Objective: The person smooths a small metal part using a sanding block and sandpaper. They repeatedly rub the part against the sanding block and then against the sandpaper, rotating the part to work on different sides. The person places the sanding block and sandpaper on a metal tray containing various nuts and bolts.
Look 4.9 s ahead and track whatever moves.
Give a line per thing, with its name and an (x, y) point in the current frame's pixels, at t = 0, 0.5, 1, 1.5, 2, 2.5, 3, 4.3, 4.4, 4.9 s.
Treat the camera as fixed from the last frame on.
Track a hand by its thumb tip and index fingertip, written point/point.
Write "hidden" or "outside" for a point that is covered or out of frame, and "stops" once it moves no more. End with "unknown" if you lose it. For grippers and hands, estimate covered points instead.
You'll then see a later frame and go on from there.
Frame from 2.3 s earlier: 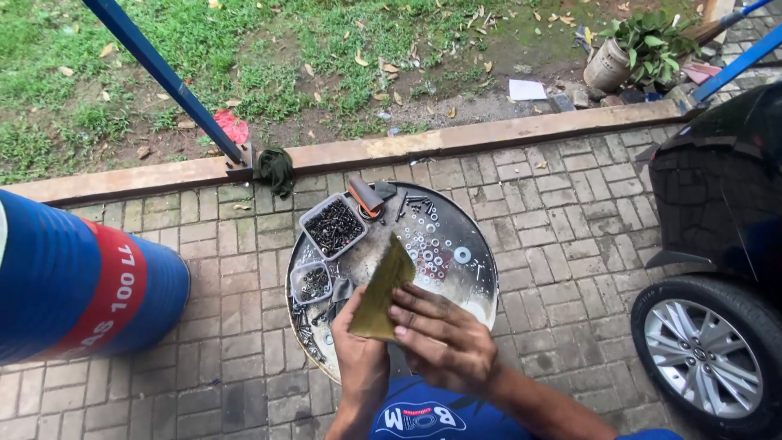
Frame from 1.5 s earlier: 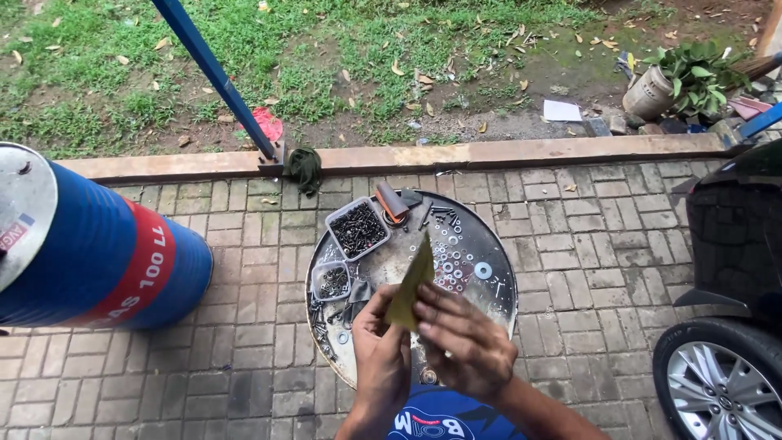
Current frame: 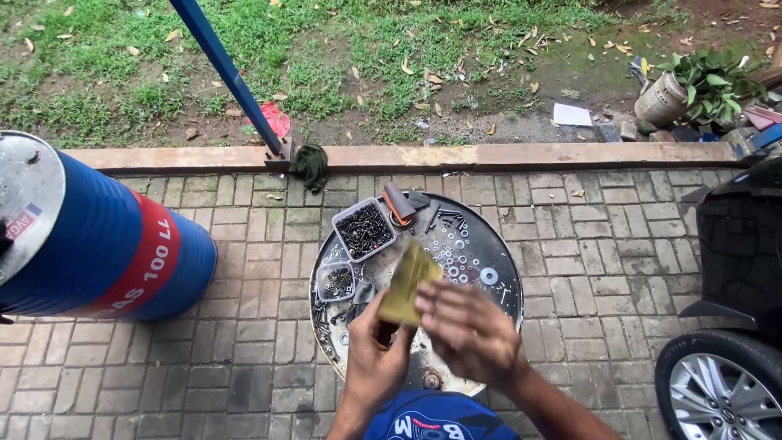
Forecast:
yellow-backed sandpaper sheet: (409, 284) (413, 283) (408, 295) (414, 289) (425, 276) (443, 273) (458, 261) (438, 276) (448, 252) (438, 267)
small round metal part: hidden hidden hidden hidden hidden (443, 310) (447, 288) hidden hidden hidden
left hand: (419, 316)/(420, 301) (423, 307)/(419, 308) (408, 324)/(415, 315) (419, 314)/(421, 311) (421, 311)/(422, 315) (443, 307)/(448, 321) (452, 291)/(452, 279) (436, 297)/(438, 281) (438, 293)/(438, 290) (435, 301)/(429, 306)
right hand: (427, 340)/(422, 322) (433, 313)/(430, 300) (428, 356)/(419, 339) (431, 346)/(426, 331) (436, 330)/(432, 316) (460, 316)/(463, 307) (495, 278)/(497, 271) (449, 326)/(444, 311) (448, 295)/(454, 286) (448, 321)/(441, 303)

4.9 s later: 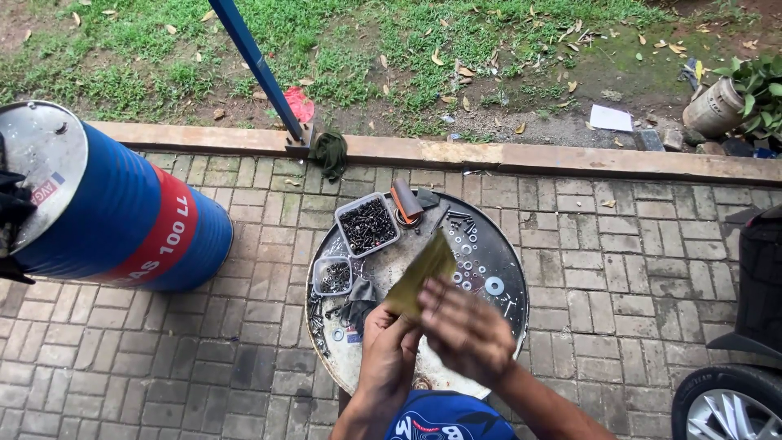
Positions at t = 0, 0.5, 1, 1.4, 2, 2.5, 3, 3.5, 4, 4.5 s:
yellow-backed sandpaper sheet: (422, 276) (420, 286) (421, 246) (410, 281) (404, 280) (408, 281) (415, 270) (405, 290) (388, 317) (375, 313)
small round metal part: hidden hidden (422, 296) hidden hidden hidden (406, 291) (392, 302) (380, 312) (380, 319)
left hand: (422, 310)/(415, 314) (415, 307)/(428, 277) (420, 295)/(422, 295) (412, 300)/(412, 288) (399, 306)/(401, 287) (411, 303)/(415, 292) (407, 294)/(411, 297) (405, 304)/(405, 293) (386, 316)/(382, 314) (377, 327)/(377, 326)
right hand: (426, 337)/(421, 317) (418, 355)/(413, 333) (434, 282)/(436, 275) (420, 328)/(420, 319) (418, 322)/(412, 311) (421, 327)/(415, 320) (435, 291)/(435, 286) (416, 340)/(407, 330) (407, 306)/(411, 306) (396, 324)/(399, 321)

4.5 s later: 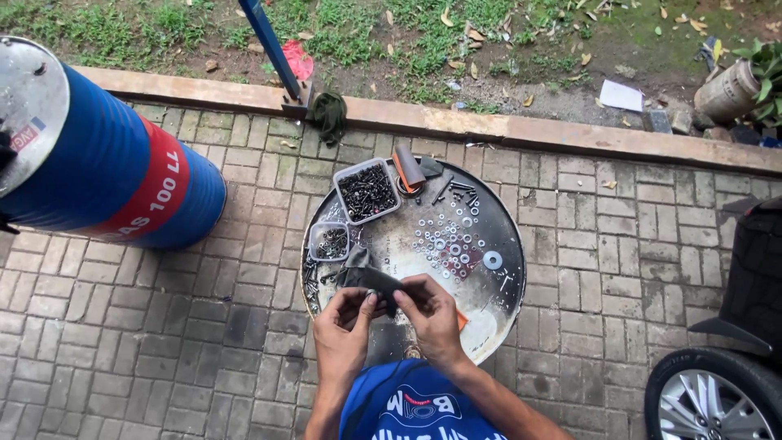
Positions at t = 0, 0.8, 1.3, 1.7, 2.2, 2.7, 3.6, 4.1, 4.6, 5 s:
yellow-backed sandpaper sheet: (373, 284) (385, 279) (388, 270) (359, 258) (333, 276) (361, 254) (374, 236) (376, 226) (366, 232) (367, 221)
left hand: (375, 298)/(374, 296) (379, 310)/(384, 302) (383, 308)/(392, 287) (362, 290)/(365, 275) (349, 308)/(361, 275) (353, 285)/(369, 266) (356, 267)/(365, 258) (352, 259)/(363, 253) (354, 256)/(366, 241) (362, 247)/(368, 234)
right hand: (394, 295)/(397, 292) (409, 306)/(400, 290) (387, 318)/(381, 300) (352, 322)/(348, 291) (320, 339)/(315, 315) (345, 308)/(340, 286) (356, 286)/(353, 269) (361, 276)/(356, 260) (351, 279)/(346, 264) (352, 274)/(348, 256)

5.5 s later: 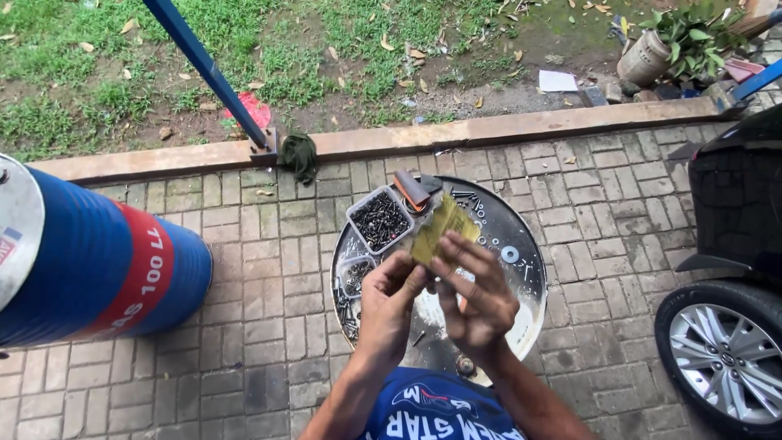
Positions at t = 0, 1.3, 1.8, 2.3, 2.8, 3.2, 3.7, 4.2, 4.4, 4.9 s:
yellow-backed sandpaper sheet: (444, 231) (423, 254) (450, 224) (430, 233) (440, 237) (434, 261) (439, 226) (430, 245) (434, 242) (440, 243)
small round metal part: hidden hidden (418, 272) (403, 274) (410, 277) (416, 280) (424, 283) (424, 285) (421, 289) hidden
left hand: (427, 272)/(431, 271) (419, 272)/(435, 251) (416, 275)/(425, 272) (405, 272)/(404, 273) (414, 281)/(412, 281) (409, 285)/(408, 281) (423, 286)/(421, 277) (427, 289)/(424, 280) (429, 296)/(422, 288) (427, 295)/(429, 284)
right hand: (440, 279)/(436, 265) (426, 317)/(413, 289) (457, 269)/(450, 253) (426, 281)/(417, 267) (433, 288)/(424, 271) (431, 321)/(417, 293) (460, 254)/(452, 243) (458, 286)/(444, 265) (444, 292)/(438, 273) (439, 309)/(430, 283)

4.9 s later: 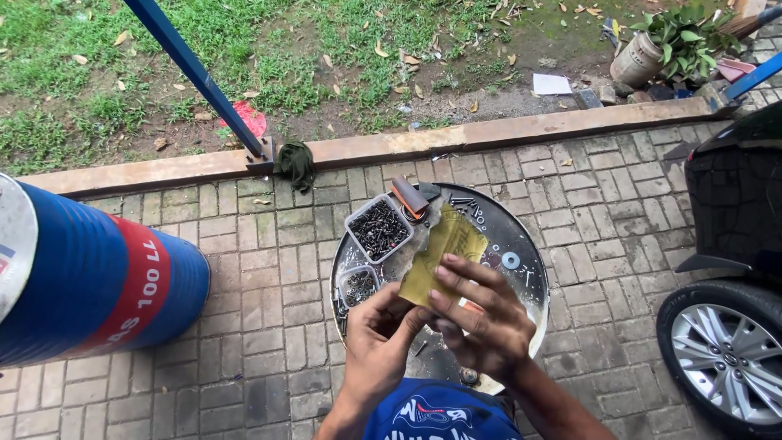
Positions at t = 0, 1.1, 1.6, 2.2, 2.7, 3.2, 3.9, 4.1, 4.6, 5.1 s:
yellow-backed sandpaper sheet: (442, 257) (430, 271) (425, 267) (409, 284) (417, 272) (407, 281) (421, 259) (441, 246) (429, 265) (429, 270)
left hand: (430, 309)/(432, 297) (417, 303)/(425, 298) (414, 303)/(420, 291) (404, 309)/(415, 289) (405, 304)/(413, 298) (403, 313)/(411, 288) (418, 304)/(419, 303) (425, 304)/(424, 302) (408, 302)/(411, 303) (409, 302)/(415, 311)
right hand: (443, 324)/(434, 298) (438, 337)/(423, 311) (430, 331)/(418, 307) (417, 348)/(402, 324) (429, 338)/(414, 312) (421, 346)/(407, 321) (439, 308)/(424, 294) (456, 300)/(446, 281) (435, 330)/(422, 307) (435, 337)/(424, 310)

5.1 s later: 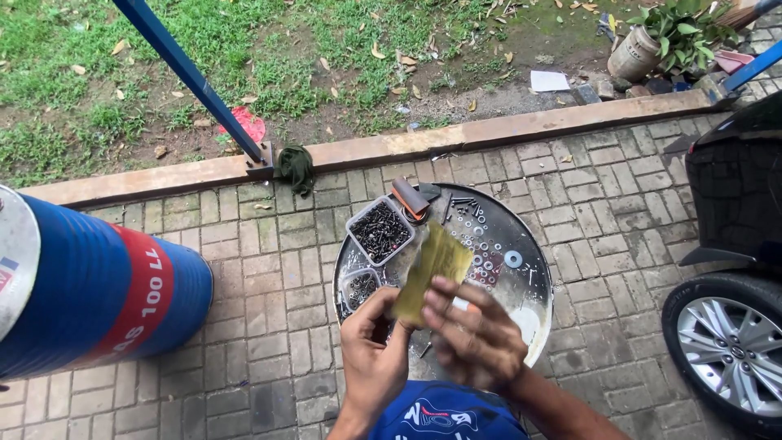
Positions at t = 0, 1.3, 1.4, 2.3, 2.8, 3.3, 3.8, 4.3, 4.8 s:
yellow-backed sandpaper sheet: (431, 274) (434, 265) (423, 275) (405, 281) (425, 258) (423, 282) (432, 262) (425, 282) (430, 267)
left hand: (412, 306)/(418, 315) (428, 315)/(433, 298) (423, 312)/(420, 297) (407, 307)/(417, 274) (417, 307)/(418, 314) (415, 303)/(412, 301) (425, 308)/(434, 298) (416, 314)/(417, 293) (413, 307)/(424, 296)
right hand: (439, 341)/(428, 314) (443, 337)/(430, 311) (433, 346)/(421, 320) (412, 348)/(399, 323) (430, 319)/(423, 293) (425, 342)/(416, 317) (438, 318)/(434, 299) (423, 345)/(414, 320) (429, 327)/(423, 308)

